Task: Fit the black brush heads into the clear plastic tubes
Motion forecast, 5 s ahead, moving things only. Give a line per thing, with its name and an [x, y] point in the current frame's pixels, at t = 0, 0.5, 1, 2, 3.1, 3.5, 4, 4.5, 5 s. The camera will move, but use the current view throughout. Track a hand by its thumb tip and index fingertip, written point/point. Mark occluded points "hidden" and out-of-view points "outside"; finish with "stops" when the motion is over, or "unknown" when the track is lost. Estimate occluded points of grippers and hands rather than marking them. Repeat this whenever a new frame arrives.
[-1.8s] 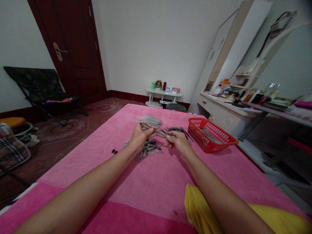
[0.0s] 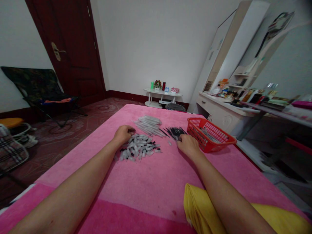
thin black brush head: hidden hidden hidden hidden hidden hidden [169, 135] [168, 136] [163, 134]
left hand: [134, 133]/[136, 131] [154, 137]/[158, 133] [146, 135]/[151, 134] [149, 138]/[153, 138] [154, 140]/[157, 141] [147, 133]/[148, 133] [147, 133]/[148, 134] [148, 136]/[149, 136] [150, 137]/[155, 134]
right hand: [181, 140]/[180, 141] [163, 143]/[162, 144] [166, 143]/[165, 143] [164, 142]/[159, 137] [159, 142]/[157, 140] [174, 138]/[171, 137] [175, 137]/[173, 136] [176, 137]/[173, 136] [169, 134]/[170, 130]

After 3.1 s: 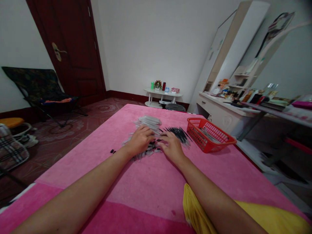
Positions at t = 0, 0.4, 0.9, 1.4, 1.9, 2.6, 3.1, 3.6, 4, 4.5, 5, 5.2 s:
thin black brush head: hidden hidden [169, 135] [168, 136] [162, 134] [162, 135] [161, 137] [153, 138] [158, 135] stops
left hand: [153, 140]/[156, 141] [147, 133]/[148, 133] [146, 133]/[147, 134] [148, 136]/[149, 136] [150, 137]/[154, 134] [149, 135]/[154, 132] [148, 133]/[152, 130] [148, 133]/[152, 130] [149, 135]/[153, 131] [150, 137]/[155, 134] stops
right hand: [159, 142]/[156, 140] [173, 139]/[171, 137] [175, 137]/[173, 136] [175, 137]/[172, 136] [169, 134]/[169, 130] [169, 137]/[167, 135] [167, 142]/[165, 140] [155, 143]/[152, 142] [164, 136]/[162, 133] stops

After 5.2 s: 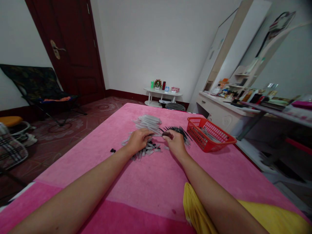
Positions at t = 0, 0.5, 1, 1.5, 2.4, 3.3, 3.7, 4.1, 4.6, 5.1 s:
clear plastic tube: [152, 135] [152, 135] [153, 135] [153, 135] [153, 135] [141, 122] [143, 124] [144, 126] [147, 127] [153, 127]
left hand: [151, 137]/[155, 134] [150, 137]/[155, 134] [151, 137]/[156, 135] [150, 138]/[156, 135] [150, 137]/[156, 135] [150, 124]/[145, 122] [151, 126]/[147, 123] [152, 127]/[148, 125] [155, 130]/[150, 128] [161, 130]/[158, 128]
right hand: [164, 136]/[162, 135] [163, 135]/[163, 135] [164, 134]/[163, 140] [162, 135]/[163, 143] [163, 135]/[163, 142] [163, 140]/[164, 138] [163, 139]/[164, 137] [164, 137]/[162, 136] [163, 139]/[164, 139] [162, 136]/[164, 140]

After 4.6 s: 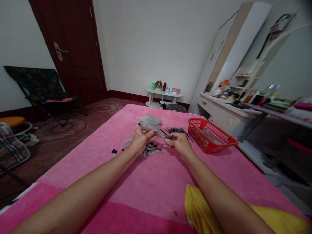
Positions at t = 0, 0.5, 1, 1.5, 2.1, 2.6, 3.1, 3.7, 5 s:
clear plastic tube: [148, 129] [155, 129] [206, 131] hidden hidden hidden hidden hidden hidden
left hand: [157, 132]/[152, 129] [162, 131]/[159, 129] [141, 129]/[143, 126] [141, 134]/[144, 133] [141, 133]/[144, 131] [141, 133]/[144, 130] [145, 133]/[147, 131] stops
right hand: [165, 140]/[166, 141] [163, 138]/[166, 141] [208, 124]/[212, 125] [178, 137]/[176, 135] [163, 148]/[155, 144] [162, 150]/[158, 149] [162, 151]/[158, 149] [170, 141]/[167, 138] [180, 137]/[177, 135]

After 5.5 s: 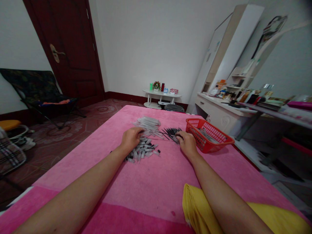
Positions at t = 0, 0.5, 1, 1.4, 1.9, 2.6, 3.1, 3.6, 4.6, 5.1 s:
clear plastic tube: hidden hidden hidden hidden [139, 131] [146, 136] [149, 137] [149, 137] stops
thin black brush head: [170, 135] [166, 134] [166, 135] [166, 134] [157, 146] [159, 137] [158, 139] [158, 139] hidden hidden
left hand: [141, 134]/[145, 131] [141, 135]/[145, 133] [140, 135]/[145, 132] [142, 135]/[146, 134] [140, 131]/[142, 128] [145, 136]/[149, 134] [144, 138]/[149, 136] stops
right hand: [178, 137]/[175, 136] [178, 135]/[174, 134] [178, 135]/[173, 134] [178, 135]/[174, 134] [159, 145]/[161, 144] [164, 139]/[163, 137] [163, 140]/[162, 138] [163, 140]/[162, 139] [163, 138]/[162, 143] [162, 139]/[162, 145]

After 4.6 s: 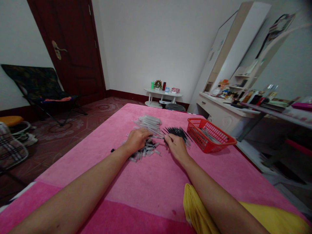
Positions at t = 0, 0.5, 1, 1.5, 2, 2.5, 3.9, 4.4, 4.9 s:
clear plastic tube: [153, 136] [154, 136] [153, 136] [154, 137] [148, 132] [136, 120] [142, 125] [145, 127] [149, 130]
small clear cap: hidden hidden [158, 152] [158, 152] [158, 152] [157, 152] [163, 136] [162, 135] [163, 138]
left hand: [149, 137]/[153, 135] [148, 137]/[152, 135] [149, 137]/[153, 135] [149, 137]/[152, 136] [146, 134]/[150, 131] [146, 123]/[142, 122] [153, 126]/[151, 126] [157, 129]/[154, 128] [159, 134]/[155, 132]
right hand: [165, 136]/[164, 142] [164, 138]/[164, 144] [164, 137]/[165, 143] [164, 136]/[164, 145] [167, 135]/[166, 142] [157, 154]/[158, 151] [164, 136]/[166, 135] [164, 137]/[164, 135] [164, 140]/[166, 141]

